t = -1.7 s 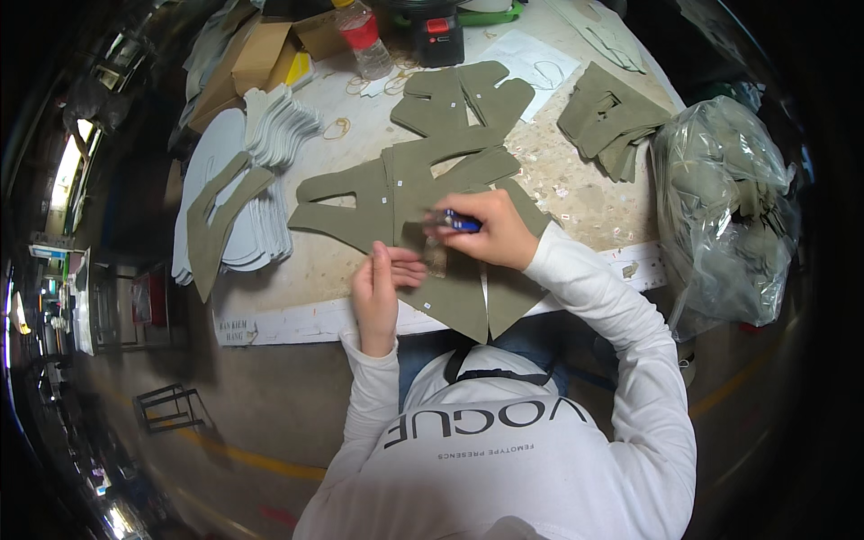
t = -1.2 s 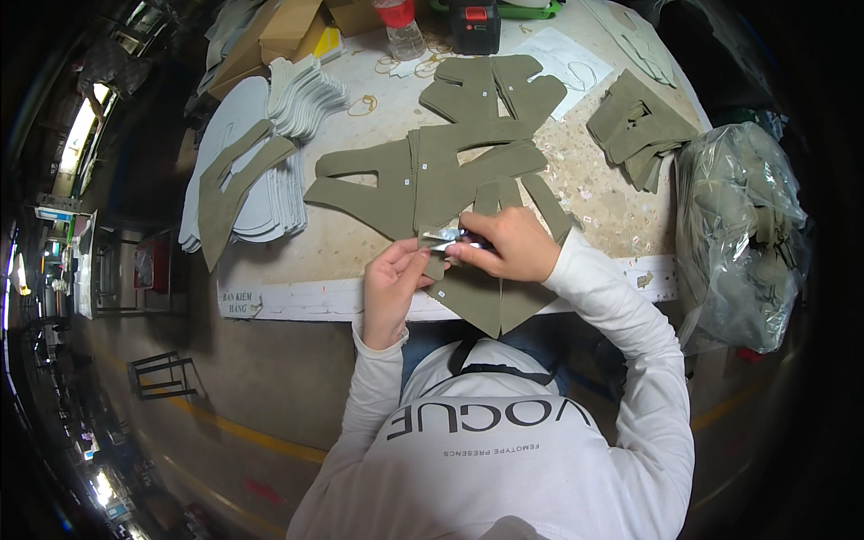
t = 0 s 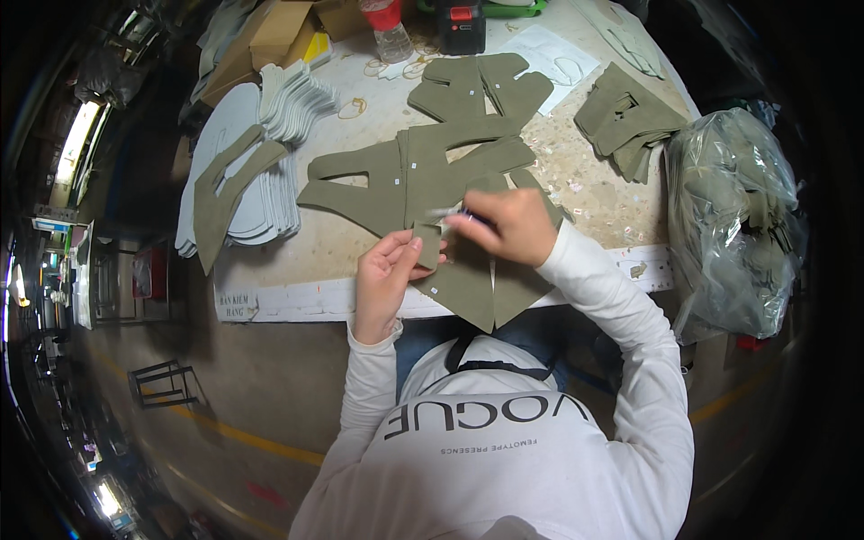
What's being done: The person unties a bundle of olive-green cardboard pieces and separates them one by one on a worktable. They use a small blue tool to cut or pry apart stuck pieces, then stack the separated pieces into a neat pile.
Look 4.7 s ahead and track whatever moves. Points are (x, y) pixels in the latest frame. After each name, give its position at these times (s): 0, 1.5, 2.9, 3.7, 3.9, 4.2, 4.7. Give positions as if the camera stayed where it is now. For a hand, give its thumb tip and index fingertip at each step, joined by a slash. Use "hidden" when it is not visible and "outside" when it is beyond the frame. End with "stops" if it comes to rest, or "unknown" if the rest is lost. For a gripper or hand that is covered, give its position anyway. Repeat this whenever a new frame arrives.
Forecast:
blue thread snips: (456, 213) hidden (566, 77) stops
large forked olive piece: (459, 286) (445, 269) (445, 269) (445, 269) (445, 269) (436, 264) (409, 241)
large forked olive piece: (517, 286) (517, 286) (517, 286) (561, 249) (561, 248) (560, 248) (596, 246)
small notched olive piece: (447, 89) (397, 79) (349, 239) (479, 246) (472, 284) (464, 286) (415, 279)
small notched olive piece: (516, 85) (548, 82) (474, 275) (524, 281) (524, 280) (521, 281) (576, 271)
left hand: (415, 241)/(425, 234) (367, 71)/(371, 60) (333, 234)/(332, 215) (500, 285)/(506, 254) (455, 266)/(450, 239) (410, 280)/(389, 260) (395, 263)/(392, 247)
right hand: (450, 223)/(475, 211) (562, 63)/(552, 56) (498, 286)/(489, 261) (565, 246)/(572, 213) (564, 250)/(573, 218) (563, 251)/(585, 234) (605, 249)/(625, 215)

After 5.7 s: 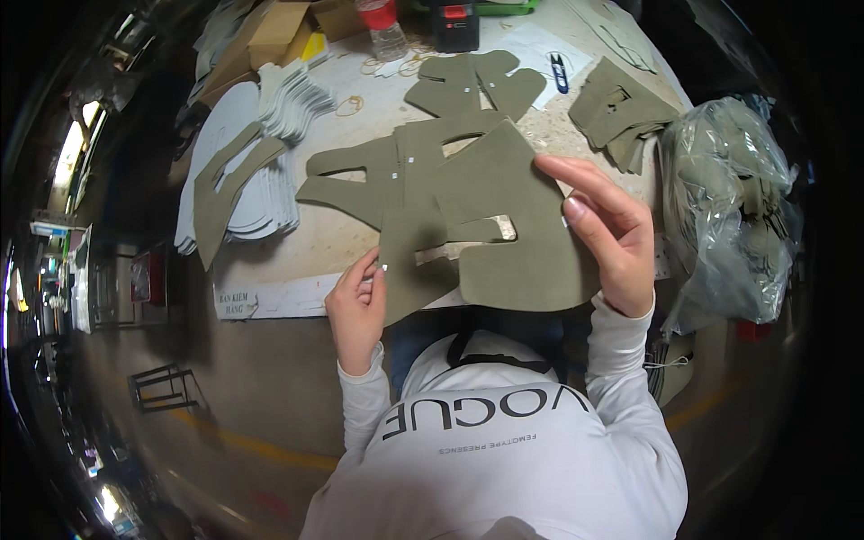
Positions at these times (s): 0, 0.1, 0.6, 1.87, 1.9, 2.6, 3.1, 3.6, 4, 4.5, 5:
large forked olive piece: (408, 250) (401, 238) (400, 233) (441, 232) (441, 232) (435, 245) (428, 245) (431, 247) (412, 230) hidden hidden
large forked olive piece: (520, 196) (505, 196) (499, 231) (527, 224) (527, 224) (502, 210) (519, 216) (519, 212) (462, 228) (446, 227) (277, 166)
small notched olive piece: (416, 288) (411, 289) (408, 299) (444, 272) (444, 273) (443, 282) (440, 285) (444, 287) hidden hidden hidden
small notched olive piece: (529, 270) (515, 273) (502, 272) (530, 265) (530, 265) hidden hidden hidden hidden hidden hidden
left hand: (378, 275)/(374, 251) (376, 275)/(373, 253) (387, 267)/(391, 241) (416, 258)/(418, 222) (417, 258)/(418, 222) (411, 262)/(416, 231) (409, 270)/(412, 239) (415, 276)/(417, 243) (417, 278)/(415, 242) (421, 277)/(421, 244) (243, 197)/(248, 152)
right hand: (574, 198)/(549, 156) (555, 214)/(529, 171) (526, 236)/(514, 209) (553, 245)/(544, 214) (553, 246)/(543, 215) (526, 248)/(508, 209) (562, 223)/(535, 179) (513, 245)/(497, 194) (434, 286)/(427, 245) (453, 256)/(434, 229) (523, 201)/(509, 185)

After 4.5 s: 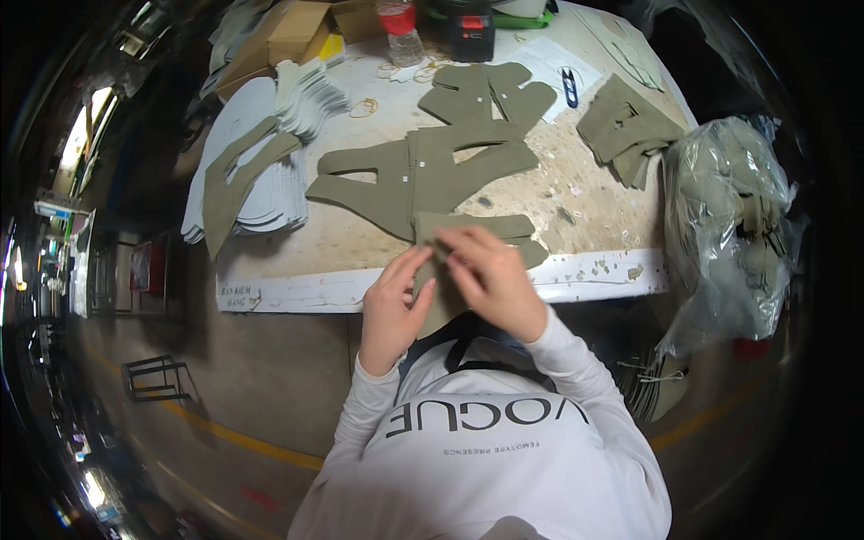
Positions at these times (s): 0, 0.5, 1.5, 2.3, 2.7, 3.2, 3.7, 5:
large forked olive piece: (452, 232) (292, 160) (226, 185) stops
large forked olive piece: (389, 182) (389, 182) (390, 175) (384, 180) (406, 170) (470, 256) (467, 257) (464, 249)
large forked olive piece: (437, 162) (437, 162) (438, 154) (437, 155) (555, 105) (532, 238) (517, 253) (511, 252)
left hand: (426, 280)/(427, 247) (257, 188)/(265, 144) (401, 235)/(404, 216) (332, 163)/(329, 160) (422, 211)/(423, 200) (476, 314)/(481, 303) (477, 305)/(474, 311) (476, 310)/(485, 288)
right hand: (459, 260)/(441, 233) (528, 211)/(516, 194) (443, 215)/(432, 198) (444, 215)/(430, 195) (596, 99)/(597, 78) (549, 288)/(537, 262) (541, 312)/(531, 306) (553, 182)/(553, 174)

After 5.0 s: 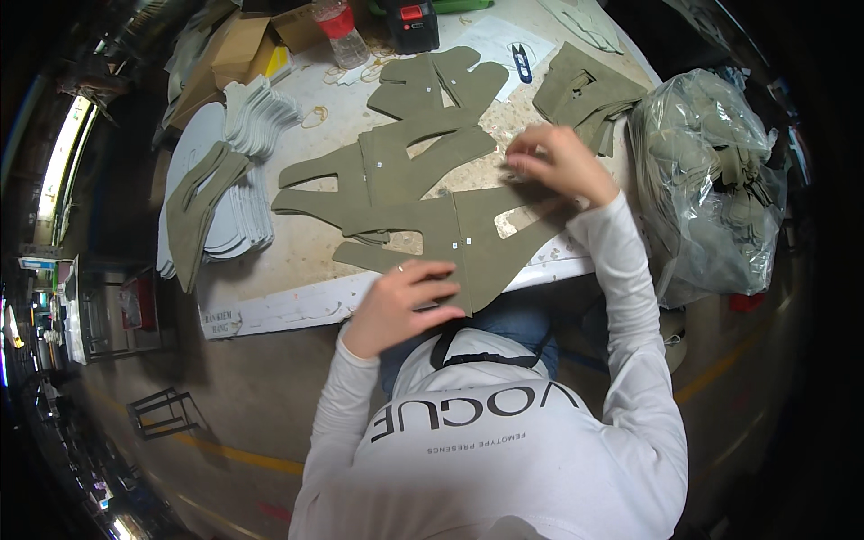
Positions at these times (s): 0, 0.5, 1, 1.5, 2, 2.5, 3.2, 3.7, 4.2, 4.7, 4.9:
large forked olive piece: (435, 243) (436, 249) (436, 249) (436, 249) (436, 249) (403, 222) (409, 221) (438, 277) hidden hidden hidden
large forked olive piece: (482, 240) (482, 240) (482, 240) (482, 240) (482, 240) (526, 207) (503, 212) (415, 200) (442, 252) stops
small notched olive piece: (406, 88) (409, 86) (410, 86) (349, 83) (420, 225) (436, 262) (437, 259) hidden hidden hidden hidden
small notched olive piece: (471, 78) (469, 77) (470, 78) (516, 68) (500, 212) (483, 252) (481, 255) hidden hidden hidden hidden
left hand: (451, 303)/(456, 281) (393, 99)/(369, 88) (383, 91)/(374, 85) (312, 78)/(314, 62) (391, 251)/(390, 223) (428, 297)/(422, 265) (436, 305)/(437, 292) (344, 280)/(348, 272) (336, 275)/(341, 269) (423, 287)/(426, 274) (420, 288)/(423, 275)
right hand: (514, 162)/(513, 154) (489, 84)/(500, 61) (491, 79)/(497, 60) (519, 53)/(504, 48) (510, 246)/(502, 223) (503, 279)/(498, 259) (495, 285)/(473, 242) (473, 210)/(435, 172) (481, 282)/(469, 257) (486, 282)/(487, 230) (464, 279)/(449, 235)

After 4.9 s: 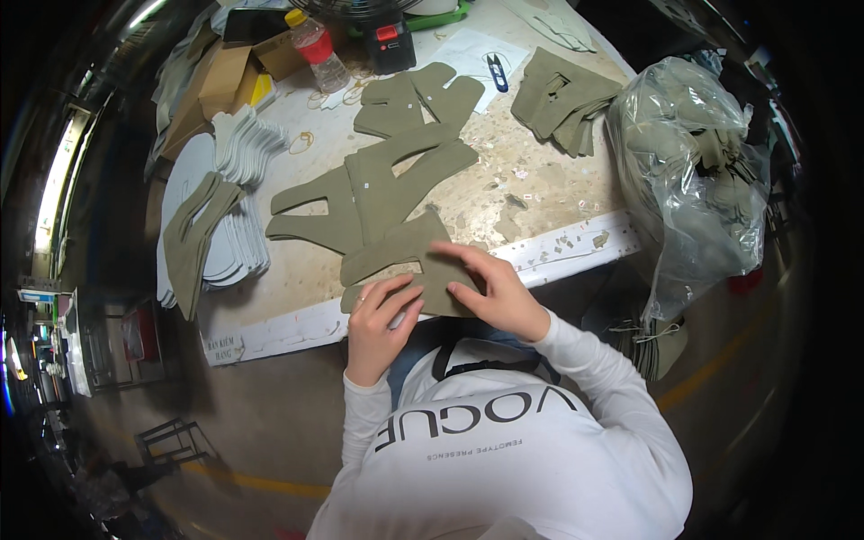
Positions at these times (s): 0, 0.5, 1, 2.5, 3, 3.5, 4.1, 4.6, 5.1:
large forked olive piece: (439, 267) (532, 128) (557, 90) stops
large forked olive piece: (379, 178) (379, 178) (379, 178) (379, 178) (447, 174) (414, 218) (464, 227) (479, 231) (474, 217)
left hand: (415, 302)/(417, 289) (392, 299)/(396, 289) (384, 299)/(387, 291) (403, 236)/(383, 215) (432, 265)/(433, 249) (398, 242)/(388, 208) (451, 266)/(433, 212) (426, 260)/(419, 228) (341, 250)/(337, 222)
right hand: (457, 289)/(439, 249) (568, 104)/(524, 98) (603, 63)/(579, 53) (456, 208)/(423, 198) (472, 153)/(477, 138) (425, 272)/(433, 260) (562, 162)/(478, 150) (584, 174)/(586, 135) (476, 235)/(465, 226)

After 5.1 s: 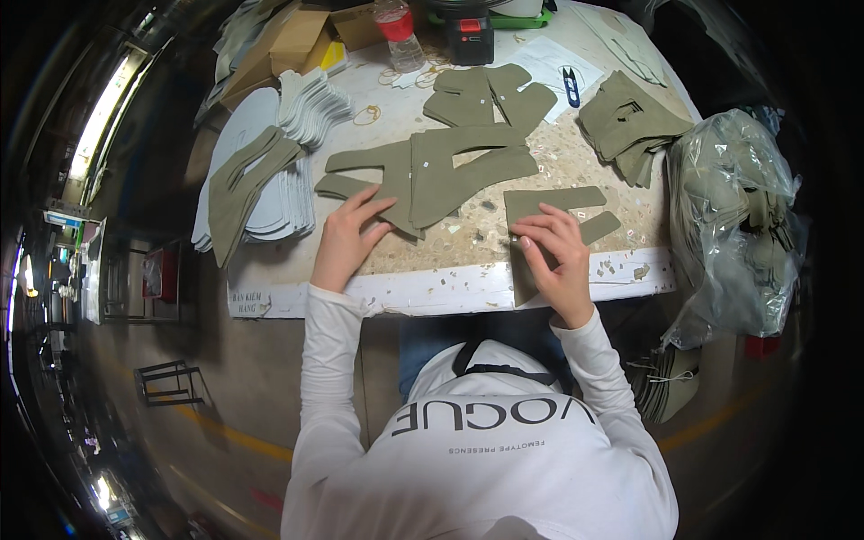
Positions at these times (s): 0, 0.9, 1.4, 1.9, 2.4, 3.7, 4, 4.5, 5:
blue thread snips: (571, 86) (571, 86) (571, 86) (571, 86) (571, 86) (564, 69) (511, 130) (454, 263) (443, 274)
large forked olive piece: (527, 223) (529, 229) (529, 237) (530, 237) (522, 251) (530, 253) stops
large forked olive piece: (394, 182) (392, 174) (424, 217) (471, 257) (478, 258) (479, 260) (479, 260) (466, 236) (473, 238)
left hand: (389, 227)/(390, 200) (392, 219)/(392, 205) (424, 253)/(439, 237) (478, 318)/(493, 302) (493, 327)/(506, 311) (409, 273)/(411, 264) (408, 266)/(416, 258) (418, 271)/(418, 264) (422, 274)/(418, 267)
right hand: (526, 241)/(518, 229) (519, 276)/(516, 261) (520, 312)/(519, 282) (523, 299)/(523, 283) (521, 318)/(518, 304) (566, 74)/(573, 71) (537, 125)/(530, 115) (475, 260)/(472, 251) (455, 278)/(445, 254)

